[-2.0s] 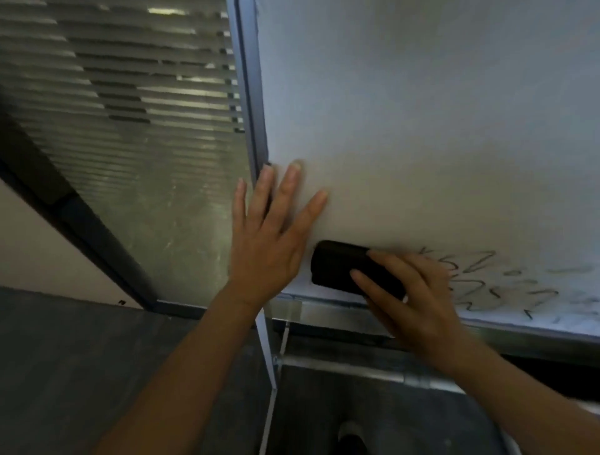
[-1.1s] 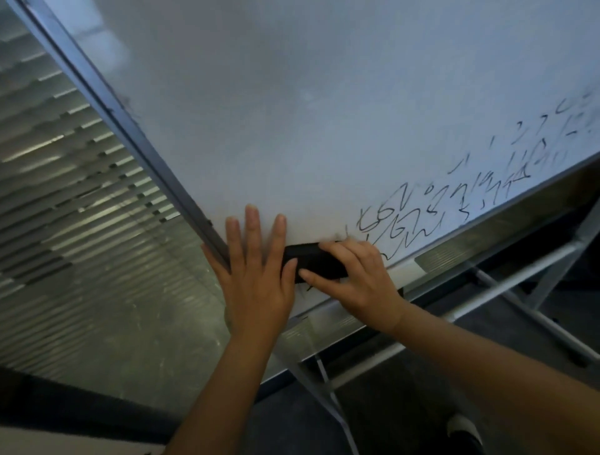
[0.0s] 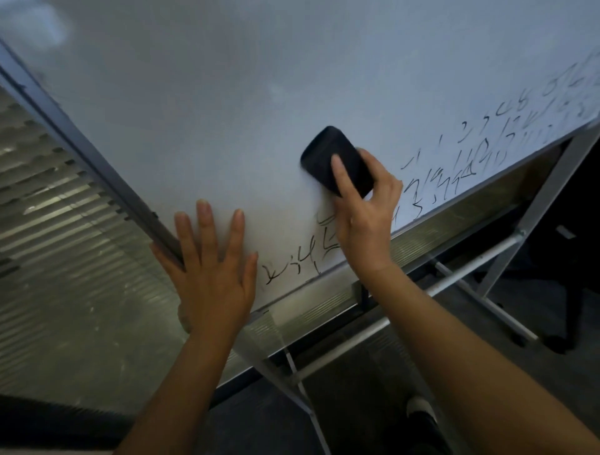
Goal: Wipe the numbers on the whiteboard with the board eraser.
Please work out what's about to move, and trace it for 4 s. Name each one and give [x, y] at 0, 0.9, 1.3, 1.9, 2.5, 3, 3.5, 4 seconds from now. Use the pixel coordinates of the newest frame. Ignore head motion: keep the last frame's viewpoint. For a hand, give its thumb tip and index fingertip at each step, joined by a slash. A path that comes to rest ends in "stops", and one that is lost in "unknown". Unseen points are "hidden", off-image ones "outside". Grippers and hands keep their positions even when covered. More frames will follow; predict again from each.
black board eraser: [337, 163] [336, 212] [385, 171] [423, 130] [423, 107] [490, 94] [452, 139] [436, 135]
left hand: [251, 247]/[230, 205] [260, 248]/[239, 206] [322, 177]/[339, 128] [329, 185]/[343, 137] [373, 126]/[392, 75] [398, 113]/[415, 61] [406, 106]/[414, 58] [405, 107]/[411, 59]
right hand: [345, 187]/[341, 153] [323, 234]/[341, 191] [361, 186]/[408, 148] [400, 154]/[437, 110] [404, 134]/[427, 94] [463, 121]/[496, 82] [443, 163]/[457, 122] [423, 163]/[438, 124]

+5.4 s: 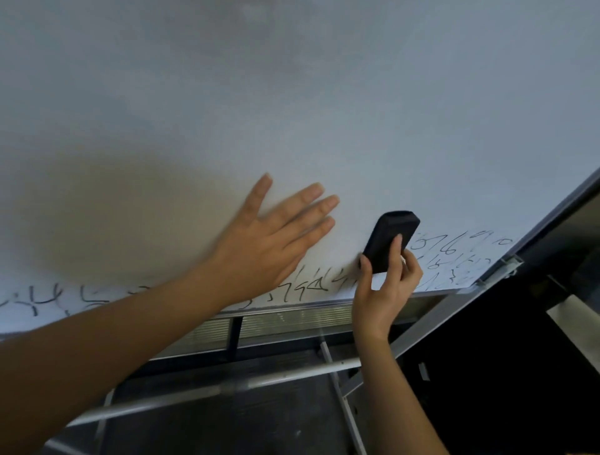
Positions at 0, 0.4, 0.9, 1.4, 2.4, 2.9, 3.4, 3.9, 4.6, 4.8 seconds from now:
black board eraser: [390, 241] [389, 233] [451, 209] [441, 222] [556, 72] [382, 198] [436, 241] [457, 234] [448, 224] [477, 218]
left hand: [302, 239]/[327, 206] [356, 211]/[380, 175] [365, 221]/[387, 179] [367, 219]/[388, 181] [354, 214]/[353, 167] [395, 127]/[378, 61] [410, 220]/[441, 189] [406, 221]/[430, 188] stops
right hand: [364, 254]/[398, 234] [376, 250]/[394, 225] [438, 223]/[458, 201] [425, 240]/[434, 217] [530, 94]/[570, 40] [380, 209]/[380, 188] [427, 253]/[450, 227] [434, 246]/[467, 223] [431, 238]/[456, 216] [454, 229]/[486, 211]

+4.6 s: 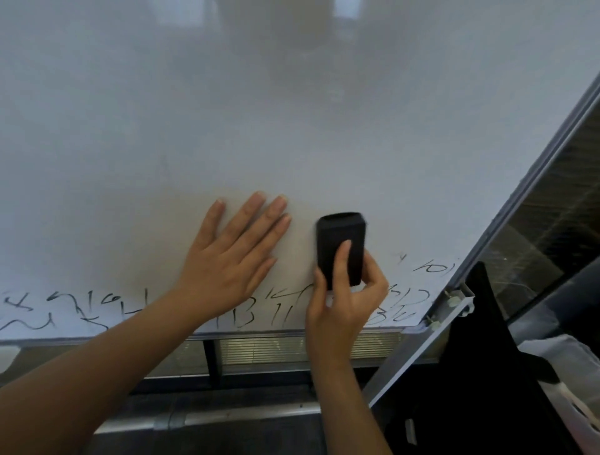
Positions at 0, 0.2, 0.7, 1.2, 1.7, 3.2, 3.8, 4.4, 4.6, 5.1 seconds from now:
black board eraser: [340, 250] [383, 243] [384, 250] [431, 284] [427, 278] outside outside outside outside outside
left hand: [271, 247]/[283, 206] [274, 249]/[288, 207] [272, 249]/[283, 208] [276, 251]/[285, 208] [276, 253]/[283, 208] outside outside outside outside outside
right hand: [322, 267]/[348, 240] [357, 257]/[391, 234] [361, 262]/[398, 241] [401, 290]/[440, 280] [408, 273]/[448, 275] outside outside outside outside outside

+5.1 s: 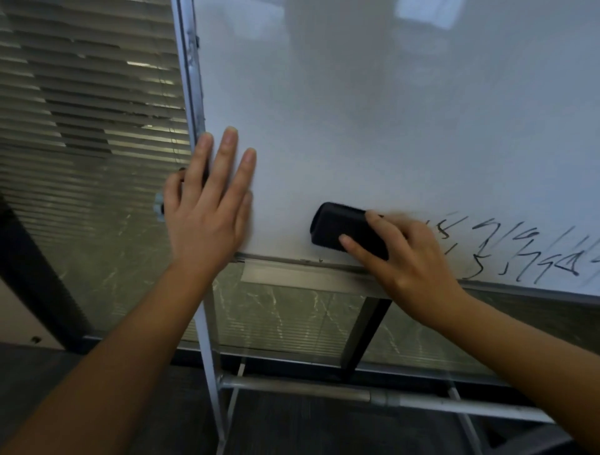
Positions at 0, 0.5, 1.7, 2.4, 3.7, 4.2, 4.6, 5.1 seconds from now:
black board eraser: [352, 231] [446, 210] [594, 179] [558, 209] outside outside outside outside
left hand: [246, 185]/[242, 144] [250, 188]/[243, 143] [452, 169]/[473, 117] [460, 176]/[478, 125] [525, 175]/[580, 138] [523, 187]/[577, 148] [546, 184]/[590, 146] [595, 190]/outside
right hand: [377, 240]/[349, 226] [467, 224]/[448, 197] [568, 200]/[586, 171] [535, 231]/[561, 202] outside [590, 241]/outside outside outside

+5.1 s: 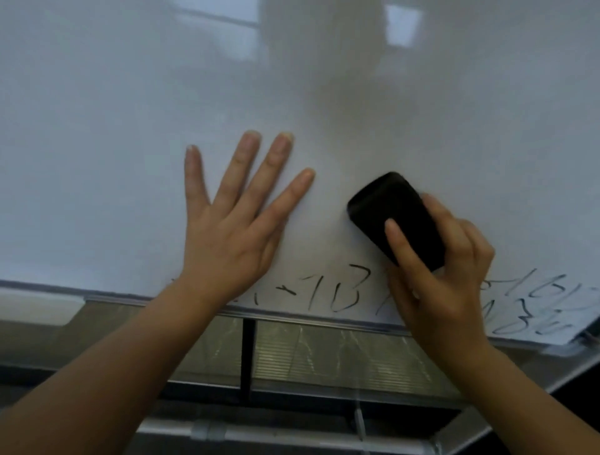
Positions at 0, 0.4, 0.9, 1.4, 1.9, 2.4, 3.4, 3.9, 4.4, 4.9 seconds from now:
black board eraser: [398, 223] [306, 297] [303, 290] [362, 232] [398, 272] [376, 305] [347, 313] [400, 309] [502, 253] [430, 265]
left hand: [274, 196]/[296, 153] [276, 197]/[295, 154] [273, 189]/[293, 145] [273, 188]/[295, 146] [273, 193]/[293, 151] [269, 192]/[290, 150] [271, 195]/[293, 153] [290, 212]/[310, 169] [377, 206]/[420, 167] [401, 223]/[431, 169]
right hand: [402, 244]/[397, 212] [315, 309]/[295, 290] [311, 300]/[291, 283] [369, 253]/[365, 223] [412, 285]/[398, 264] [399, 310]/[365, 292] [364, 335]/[331, 307] [409, 338]/[405, 291] [471, 275]/[535, 240] [411, 283]/[455, 243]

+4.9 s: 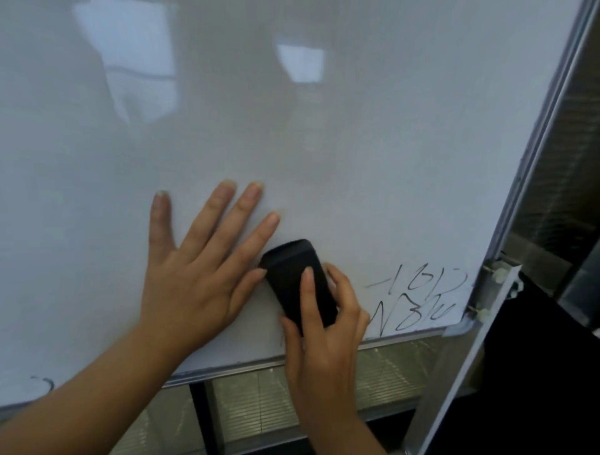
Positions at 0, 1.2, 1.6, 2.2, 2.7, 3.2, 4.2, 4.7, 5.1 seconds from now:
black board eraser: [300, 286] [451, 288] [377, 244] [462, 251] [434, 292] [420, 302] [376, 329] [398, 321] [337, 342]
left hand: [261, 254]/[268, 200] [254, 249]/[262, 197] [255, 248]/[260, 196] [256, 252]/[263, 201] [257, 253]/[264, 203] [251, 252]/[259, 202] [261, 264]/[260, 209] stops
right hand: [292, 307]/[312, 261] [424, 302]/[468, 272] [367, 265]/[394, 224] [443, 270]/[489, 234] [406, 308]/[458, 277] [405, 298]/[442, 292] [363, 314]/[411, 313] [388, 300]/[428, 309] [325, 326]/[374, 323]

